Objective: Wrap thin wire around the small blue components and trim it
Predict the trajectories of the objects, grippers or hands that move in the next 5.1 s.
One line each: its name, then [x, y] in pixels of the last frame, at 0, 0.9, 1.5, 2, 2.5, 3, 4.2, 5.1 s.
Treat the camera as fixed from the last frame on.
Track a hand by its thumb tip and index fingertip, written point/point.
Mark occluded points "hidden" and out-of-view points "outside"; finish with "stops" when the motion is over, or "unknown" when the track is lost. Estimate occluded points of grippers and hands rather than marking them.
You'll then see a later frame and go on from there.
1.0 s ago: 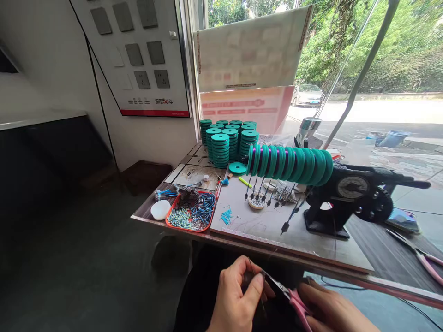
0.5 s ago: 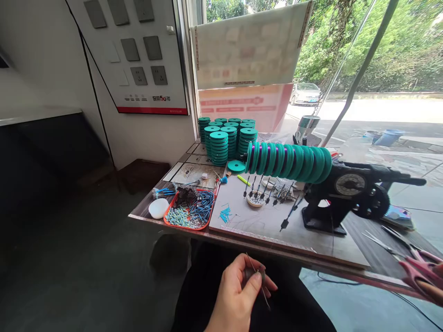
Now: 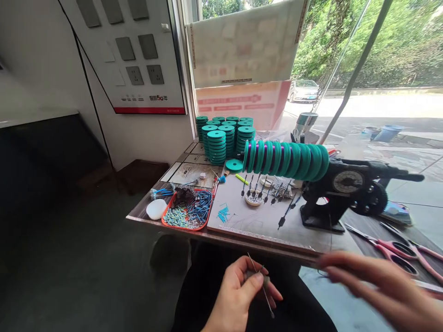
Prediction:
thin dark wire piece: [261, 286] [259, 282] [262, 283] [260, 280] [259, 273] [258, 266] [228, 200] [226, 202]
left hand: [268, 272]/[263, 277] [263, 273]/[264, 284] [270, 268]/[264, 280] [266, 265]/[264, 278] [264, 264]/[261, 279] [266, 265]/[265, 281] [226, 199]/[228, 196] [251, 295]/[255, 303]

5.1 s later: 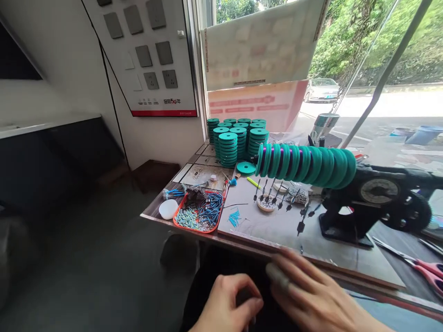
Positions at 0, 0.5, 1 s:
left hand: [263, 304]/[267, 314] [227, 215]/[228, 218] [225, 207]/[228, 210]
right hand: [291, 290]/[267, 292] [249, 291]/[250, 304] [274, 282]/[270, 289]

